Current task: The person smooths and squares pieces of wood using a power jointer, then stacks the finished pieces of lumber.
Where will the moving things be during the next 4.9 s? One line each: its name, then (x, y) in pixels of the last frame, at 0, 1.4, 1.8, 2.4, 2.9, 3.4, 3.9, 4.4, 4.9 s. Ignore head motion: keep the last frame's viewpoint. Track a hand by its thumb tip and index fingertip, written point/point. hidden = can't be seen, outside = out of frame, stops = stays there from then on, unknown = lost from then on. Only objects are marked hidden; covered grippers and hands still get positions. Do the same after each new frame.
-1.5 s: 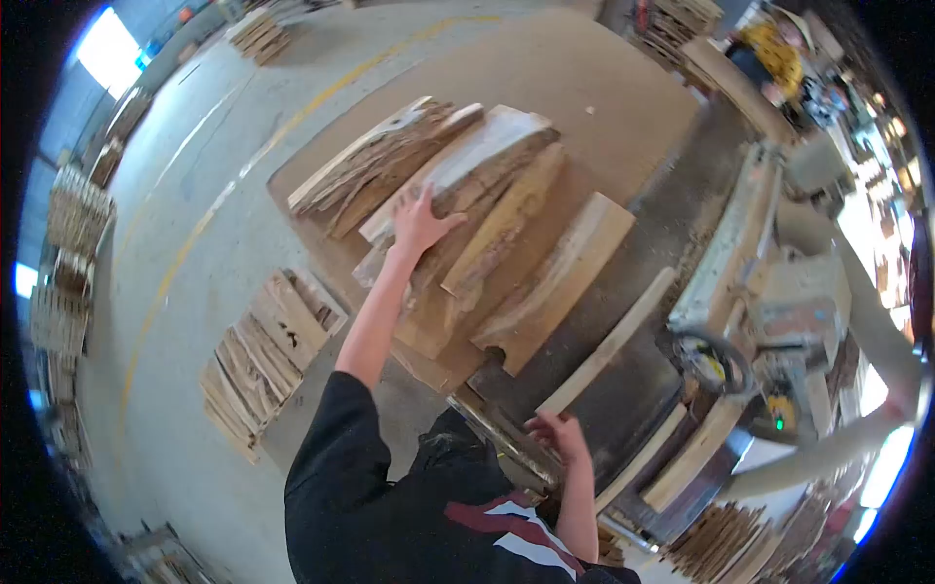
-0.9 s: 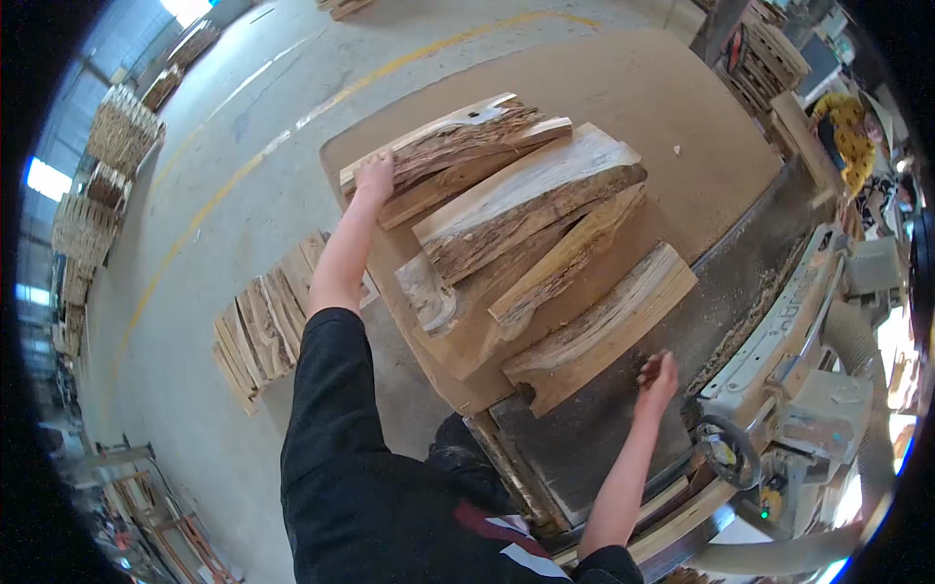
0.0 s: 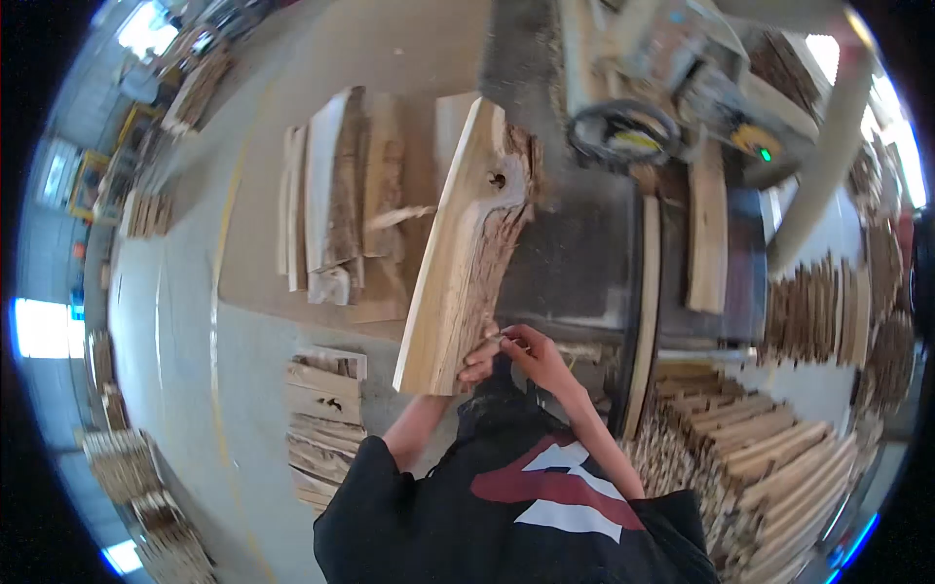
wide bark-edged slab with knot hole: (467, 248) (605, 212) (599, 209) (615, 219) (615, 188) (602, 165) hidden hidden hidden
wide board with notched end: (453, 124) (453, 124) (453, 124) (453, 124) (453, 124) (429, 129) (444, 256) (589, 356) (679, 350)
left hand: (454, 311)/(486, 327) (604, 243)/(570, 215) (599, 231)/(566, 208) (601, 236)/(569, 211) (587, 183)/(573, 168) (477, 224)/(440, 186) (440, 291)/(434, 263) (540, 338)/(518, 306) (614, 319)/(601, 287)
right hand: (508, 344)/(506, 336) (618, 296)/(593, 308) (612, 281)/(597, 294) (614, 286)/(597, 300) (618, 236)/(601, 248) (613, 178)/(598, 191) (560, 318)/(554, 319) (561, 375)/(568, 370) (609, 374)/(588, 378)

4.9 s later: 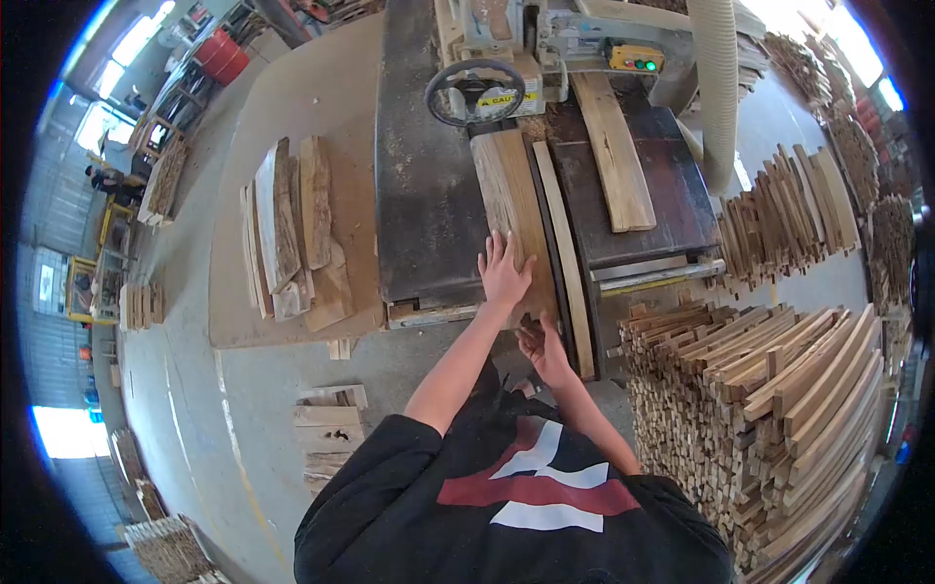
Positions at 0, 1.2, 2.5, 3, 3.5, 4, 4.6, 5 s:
wide board with notched end: (513, 219) (503, 152) hidden hidden hidden hidden hidden hidden
narrow brown board: (259, 248) (259, 248) (489, 251) (526, 217) (517, 161) (476, 142) hidden hidden
thin wavy wood strip: (247, 247) (247, 247) (247, 247) (247, 247) (247, 247) (247, 247) (259, 279) (400, 249)
long narrow wood strip: (567, 254) (567, 254) (567, 254) (567, 254) (567, 254) (567, 254) (567, 254) (560, 229)
left hand: (531, 258)/(509, 232) (298, 198)/(293, 194) (474, 332)/(472, 333) (533, 249)/(521, 238) (512, 161)/(502, 157) (246, 217)/(238, 218) (275, 293)/(266, 295) (426, 312)/(405, 300)
right hand: (545, 313)/(528, 324) (517, 160)/(509, 174) (478, 350)/(481, 352) (547, 312)/(529, 326) (530, 218)/(518, 231) (511, 150)/(497, 167) (503, 227)/(508, 230) (570, 292)/(586, 284)

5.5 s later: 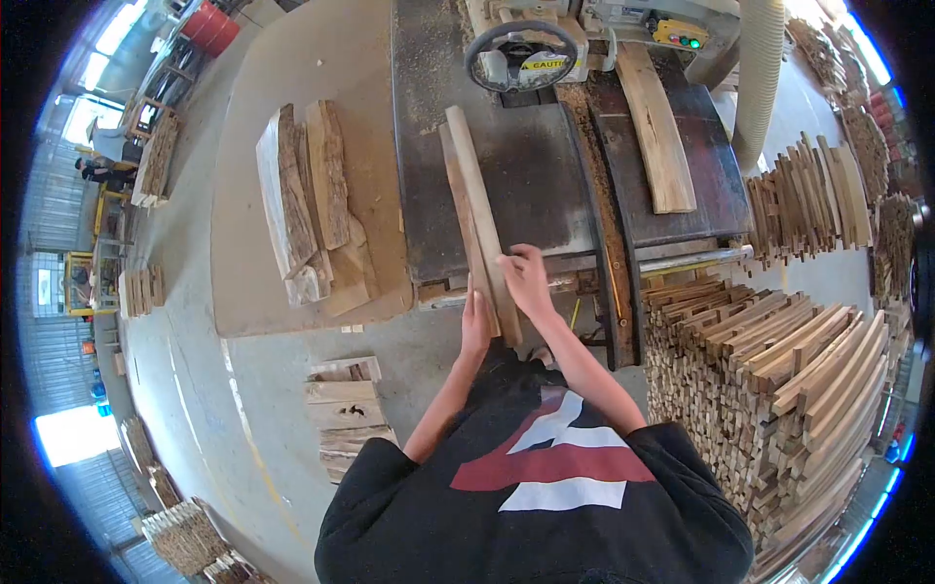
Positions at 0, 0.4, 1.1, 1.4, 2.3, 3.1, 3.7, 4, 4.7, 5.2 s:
thin wavy wood strip: (467, 226) (465, 215) (412, 93) outside hidden hidden hidden hidden hidden hidden
narrow bark-edged plank: (329, 174) (329, 174) (329, 174) (329, 174) (329, 174) (327, 166) (469, 189) (558, 208) (560, 144) (556, 111)
wide pale slab with flared end: (307, 285) (307, 285) (307, 285) (307, 285) (307, 285) (307, 285) (307, 285) (307, 285) (307, 285) (299, 257)
long narrow wood strip: (484, 222) (465, 218) (272, 131) (272, 131) (563, 205) (600, 193) (609, 204) stops
left hand: (482, 293)/(471, 274) (490, 301)/(473, 275) (371, 218)/(383, 214) (387, 238)/(395, 234) (519, 251)/(510, 232) (348, 189)/(325, 172) (472, 219)/(478, 209) (562, 252)/(541, 227) (554, 135)/(525, 117) (302, 214)/(290, 195)
right hand: (499, 262)/(503, 261) (499, 272)/(506, 259) (407, 126)/(411, 153) (383, 38)/(369, 54) (574, 305)/(586, 302) (607, 279)/(628, 283) (528, 258)/(507, 269) (575, 302)/(553, 314) (567, 190)/(559, 205) (552, 118)/(543, 134)

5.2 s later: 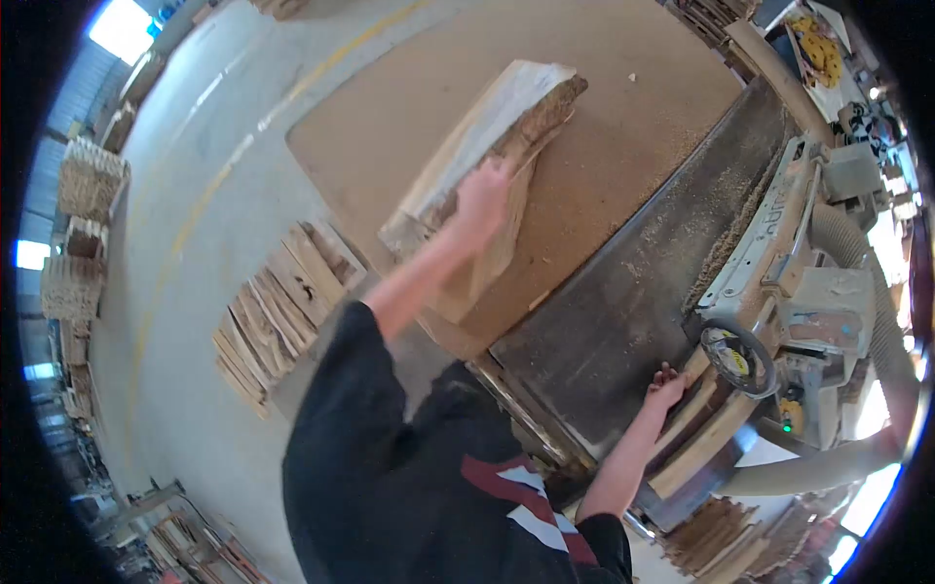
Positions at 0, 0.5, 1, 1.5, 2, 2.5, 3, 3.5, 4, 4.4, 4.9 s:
white-faced bark-edged slab: (489, 146) (459, 123) stops
wide pale slab with flared end: (441, 216) (464, 186) (538, 306) (587, 390) (613, 414) (654, 385) (665, 363) hidden hidden hidden hidden
curved bark-edged wood piece: hidden hidden hidden (750, 178) (750, 178) (750, 178) (732, 145) (662, 253) (613, 400) (631, 437) (652, 441)
left hand: (497, 204)/(508, 172) (457, 190)/(433, 168) (522, 366)/(494, 336) (562, 472)/(562, 437) (578, 469)/(596, 440) (668, 402)/(677, 373) (710, 183)/(696, 147) (600, 306)/(585, 275) (543, 446)/(551, 399) (560, 463)/(575, 429) (611, 441)/(624, 413)
right hand: (689, 372)/(673, 371) (678, 377)/(668, 374) (591, 419)/(582, 420) (562, 473)/(564, 465) (547, 479)/(536, 472) (632, 436)/(610, 437) (684, 384)/(668, 386) (665, 386)/(653, 381) (549, 457)/(536, 454) (540, 467)/(527, 464) (560, 466)/(538, 465)

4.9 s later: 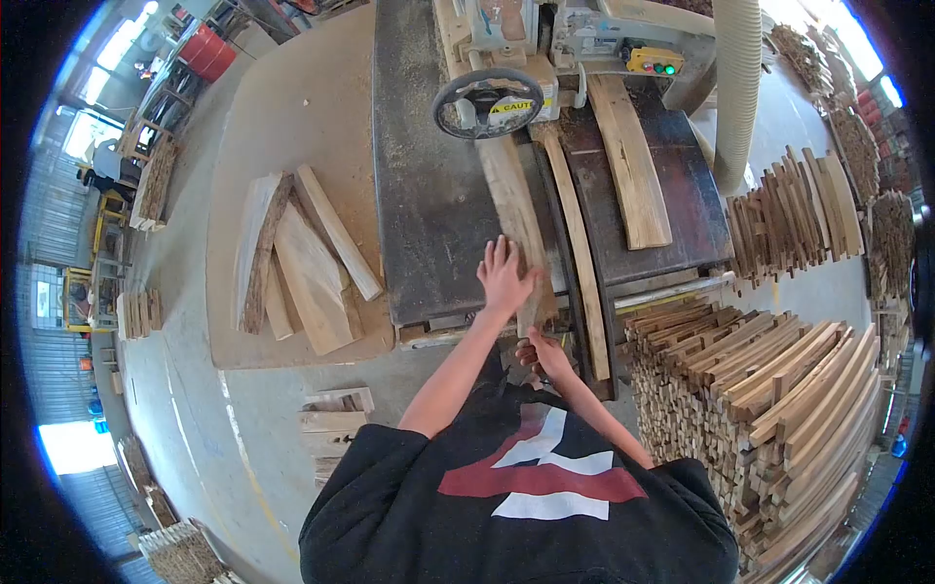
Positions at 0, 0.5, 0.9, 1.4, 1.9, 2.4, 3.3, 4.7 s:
curved bark-edged wood piece: (516, 226) (514, 176) (485, 157) hidden hidden hidden hidden hidden
straight pale wood stick: (339, 232) (339, 232) (321, 216) (379, 242) (446, 256) (455, 261) stops
long narrow wood strip: (580, 251) (580, 251) (580, 251) (580, 251) (579, 244) (540, 255) (478, 257) (473, 256)
left hand: (535, 268)/(512, 242) (527, 175)/(514, 158) (354, 231)/(329, 221) (361, 253)/(374, 233) (466, 291)/(442, 283) (475, 339)/(463, 320) (474, 338)/(460, 313) (480, 341)/(459, 313)
right hand: (528, 330)/(520, 349) (531, 230)/(525, 248) (515, 173)/(508, 190) (447, 231)/(445, 250) (596, 321)/(615, 311) (531, 321)/(546, 312) (504, 315)/(507, 323) (484, 327)/(487, 312)

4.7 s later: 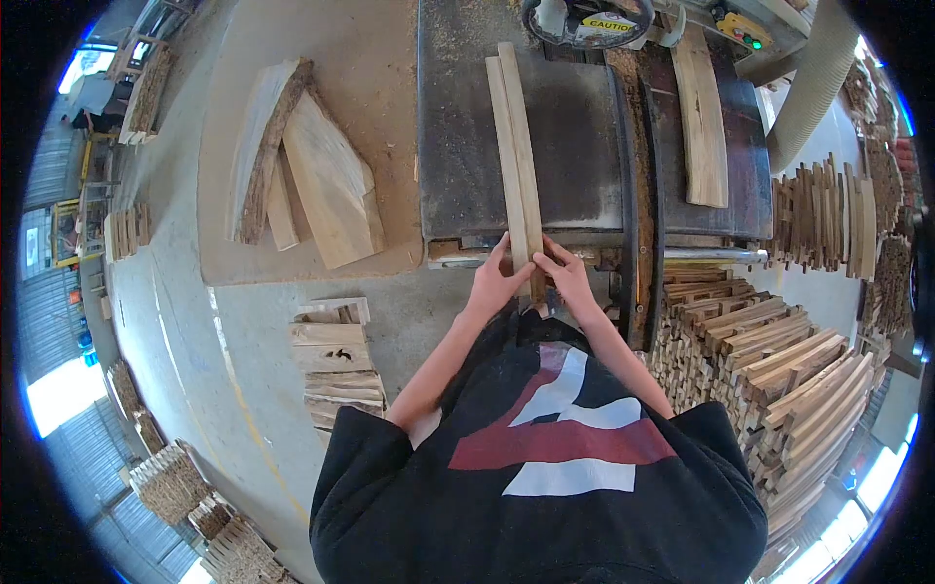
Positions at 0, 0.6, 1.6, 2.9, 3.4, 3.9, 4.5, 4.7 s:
straight pale wood stick: (508, 172) (480, 181) (511, 180) (618, 162) (603, 101) (596, 70) hidden hidden
long narrow wood strip: (526, 172) (524, 171) (531, 169) (649, 219) stops
short flat pale board: (280, 209) (280, 209) (280, 209) (280, 209) (280, 209) (277, 208) (321, 170) (402, 189)
left hand: (530, 269)/(507, 234) (479, 251)/(503, 249) (530, 257)/(514, 240) (618, 211)/(604, 182) (586, 87)/(574, 70) (289, 223)/(267, 221) (336, 216)/(344, 193) (458, 264)/(436, 238)
right hand: (538, 255)/(539, 238) (539, 255)/(539, 239) (552, 248)/(552, 234) (610, 267)/(590, 278) (612, 143)/(595, 153) (596, 67)/(585, 78) (586, 196)/(570, 199) (552, 253)/(531, 257)

